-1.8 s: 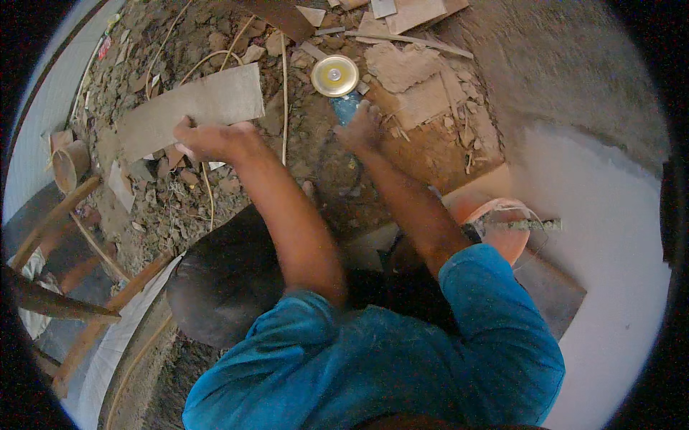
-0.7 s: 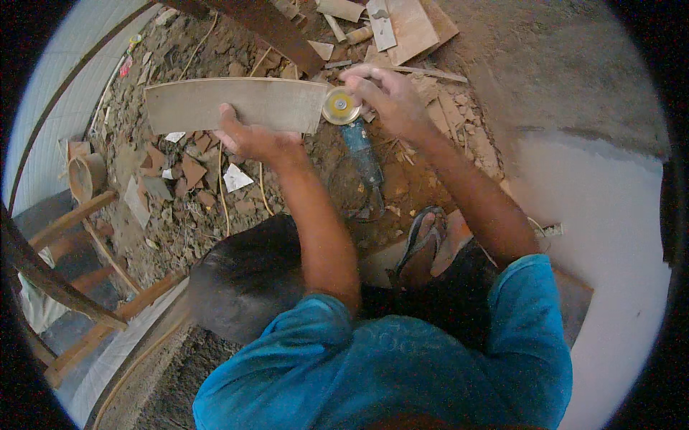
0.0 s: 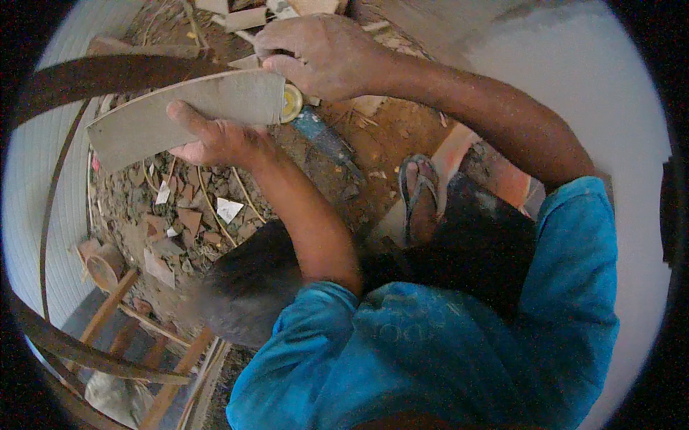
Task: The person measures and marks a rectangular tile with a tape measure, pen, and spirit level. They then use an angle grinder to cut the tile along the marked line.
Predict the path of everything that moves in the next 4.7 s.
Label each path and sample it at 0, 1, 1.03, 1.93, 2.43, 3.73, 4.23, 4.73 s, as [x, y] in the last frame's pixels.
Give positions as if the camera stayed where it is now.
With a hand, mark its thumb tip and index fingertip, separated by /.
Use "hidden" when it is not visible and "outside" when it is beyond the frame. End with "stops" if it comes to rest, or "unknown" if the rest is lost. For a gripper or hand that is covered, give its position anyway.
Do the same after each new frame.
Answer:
beige rectangular tile: [185, 111] [223, 0] outside [290, 11] [229, 28] outside [355, 82] [389, 48]
black and yellow tape measure: hidden [544, 245] [544, 245] [525, 231] [519, 229] [516, 14] [544, 117] [546, 142]
blue pen with white cap: hidden [538, 227] [538, 227] [538, 227] [531, 224] outside hidden hidden
left hand: [175, 104]/[161, 114] [212, 14]/[197, 15] [207, 13]/[193, 14] [292, 4]/[288, 1] [243, 24]/[237, 5] [472, 53]/[481, 26] [495, 68]/[508, 40] outside
right hand: [264, 74]/[268, 56] [365, 39]/[367, 38] [365, 44]/[369, 42] [512, 229]/[518, 226] [508, 220]/[513, 216] outside [491, 37]/outside [502, 151]/[530, 134]

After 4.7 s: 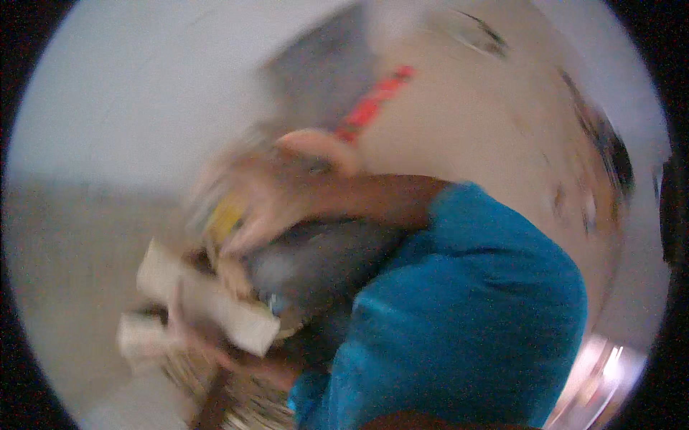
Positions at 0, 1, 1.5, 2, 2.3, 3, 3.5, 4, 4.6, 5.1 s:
beige rectangular tile: [205, 299] [181, 358] [198, 416] [300, 392] [274, 374] [296, 390] [290, 403] [303, 369] [339, 416] [328, 409]
black and yellow tape measure: [224, 218] [388, 156] stops
blue pen with white cap: hidden hidden [155, 355] [247, 419] [232, 404] [256, 405] [232, 408] [149, 341] [265, 426] [267, 417]
left hand: [175, 290]/[151, 281] [170, 373]/[161, 384] [197, 428]/[192, 412] [248, 407]/[245, 397] [235, 394]/[233, 384] [248, 400]/[254, 395] [247, 419]/[249, 408] [255, 390]/[261, 374] [281, 418]/[273, 409] [278, 407]/[270, 402]
right hand: [251, 229]/[232, 209] [403, 110]/[410, 95] [145, 336]/[125, 323] [240, 390]/[240, 386] [227, 381]/[232, 373] [246, 384]/[247, 381] [235, 391]/[227, 392] [154, 340]/[166, 340] [276, 399]/[271, 378] [280, 389]/[275, 368]

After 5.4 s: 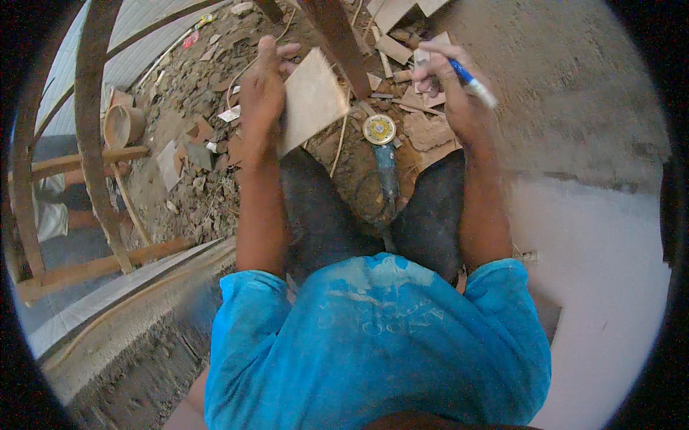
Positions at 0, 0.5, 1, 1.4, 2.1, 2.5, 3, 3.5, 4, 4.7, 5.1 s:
beige rectangular tile: [310, 102] [498, 143] [480, 167] [498, 173] [485, 159] [501, 161] [520, 248] [475, 286] [455, 288] [443, 294] [462, 285]
black and yellow tape measure: hidden [443, 317] [443, 317] [443, 317] [437, 322] [509, 325] [572, 304] [552, 276] [495, 265] [475, 252] [508, 287]
blue pen with white cap: [466, 77] [594, 170] [582, 190] [484, 362] [441, 333] [514, 332] [578, 298] [560, 271] [521, 263] [506, 257] [520, 290]
left hand: [275, 41]/[298, 51] [525, 113]/[527, 94] [521, 137]/[524, 131] [515, 165]/[530, 137] [505, 114]/[498, 94] [480, 115]/[473, 104] [419, 171]/[446, 158] [472, 268]/[489, 218] [478, 248]/[500, 231] [466, 237]/[477, 230] [473, 241]/[477, 234]
right hand: [425, 61]/[417, 59] [569, 128]/[581, 127] [582, 167]/[581, 168] [489, 346]/[495, 350] [442, 318]/[443, 324] [514, 318]/[518, 310] [565, 284]/[568, 275] [519, 275]/[552, 255] [480, 265]/[515, 260] [471, 263]/[503, 254] [485, 276]/[517, 274]

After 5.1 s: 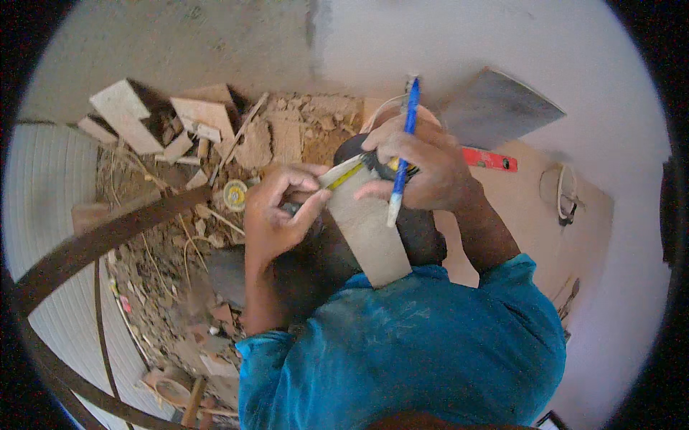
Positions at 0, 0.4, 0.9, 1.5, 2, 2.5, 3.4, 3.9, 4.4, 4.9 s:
beige rectangular tile: [366, 220] [361, 225] [363, 221] [362, 224] [360, 224] [361, 219] [354, 223] stops
black and yellow tape measure: [395, 163] [368, 156] [373, 155] [386, 164] [387, 164] [389, 166] [389, 165] [387, 178] [377, 174] [371, 175]
blue pen with white cap: [405, 150] [400, 143] [414, 136] [409, 153] [414, 153] [421, 156] [445, 141] [439, 168] [416, 152] [413, 154]
left hand: [322, 190]/[313, 185] [318, 186]/[315, 186] [318, 179]/[324, 168] [311, 178]/[322, 168] [310, 175]/[320, 165] [316, 178]/[325, 169] [305, 186]/[311, 172] stops
right hand: [362, 195]/[377, 152] [360, 171]/[378, 145] [373, 152]/[392, 134] [362, 164]/[382, 143] [372, 152]/[393, 142] [385, 151]/[401, 142] [423, 132]/[411, 117] [393, 187]/[409, 145] [385, 160]/[392, 131] [384, 160]/[389, 135]

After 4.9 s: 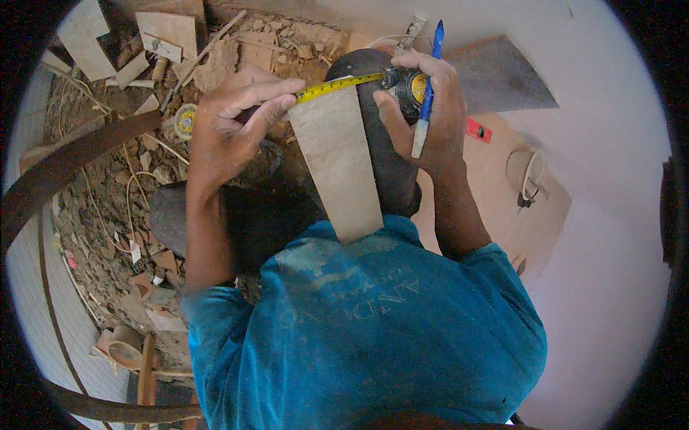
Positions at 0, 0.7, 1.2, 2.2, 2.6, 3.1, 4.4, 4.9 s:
beige rectangular tile: [339, 159] [335, 158] [336, 158] [337, 163] [337, 159] [337, 159] [335, 158] [328, 138]
black and yellow tape measure: [410, 89] [411, 98] [409, 92] [378, 90] [377, 86] [378, 87] [389, 92] [401, 74]
blue pen with white cap: [428, 89] [427, 94] [424, 88] [393, 123] [391, 118] [391, 119] [399, 96] [418, 79]
left hand: [289, 101]/[299, 84] [281, 101]/[288, 86] [276, 99]/[281, 89] [278, 101]/[286, 90] [280, 97]/[285, 88] [280, 98]/[286, 89] [279, 101]/[281, 83] [328, 145]/[311, 111]
right hand: [389, 89]/[407, 61] [384, 99]/[402, 65] [384, 93]/[399, 58] [362, 115]/[350, 99] [358, 112]/[348, 96] [359, 113]/[347, 97] [368, 89]/[370, 71] [383, 62]/[386, 56]

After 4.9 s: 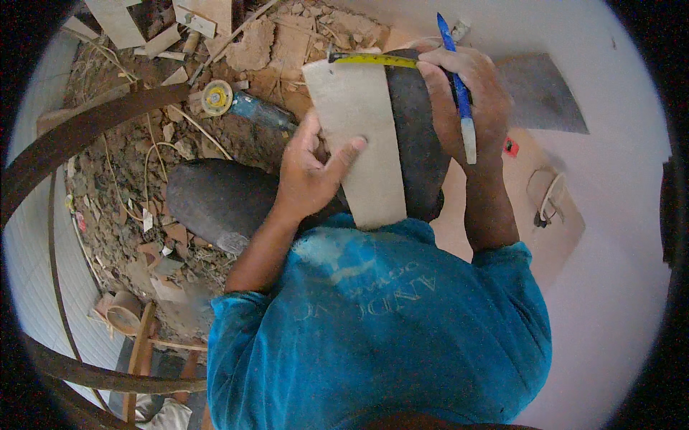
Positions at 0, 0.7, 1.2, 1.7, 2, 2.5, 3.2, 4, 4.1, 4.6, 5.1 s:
beige rectangular tile: [361, 134] [348, 105] [349, 97] [345, 95] stops
black and yellow tape measure: [444, 81] [429, 76] [426, 73] [422, 74] [420, 76] [425, 72] [400, 61] [391, 58] [391, 58] [390, 57] [421, 77]
blue pen with white cap: [460, 88] [442, 81] [439, 74] [433, 76] [431, 78] [434, 75] [424, 98] [415, 98] [414, 98] [413, 95] [465, 83]
left hand: [360, 142]/[346, 105] [338, 81]/[314, 42] [336, 76]/[316, 35] [306, 61]/[303, 29] [305, 65]/[292, 30] [304, 62]/[305, 43] [307, 62]/[300, 45] stops
right hand: [427, 66]/[430, 60] [405, 69]/[408, 55] [407, 56]/[413, 50] [401, 60]/[405, 47] [400, 61]/[406, 48] [407, 56]/[407, 40] [384, 84]/[384, 67] [373, 87]/[373, 74] [373, 87]/[373, 73] [373, 83]/[369, 70] [406, 72]/[411, 50]

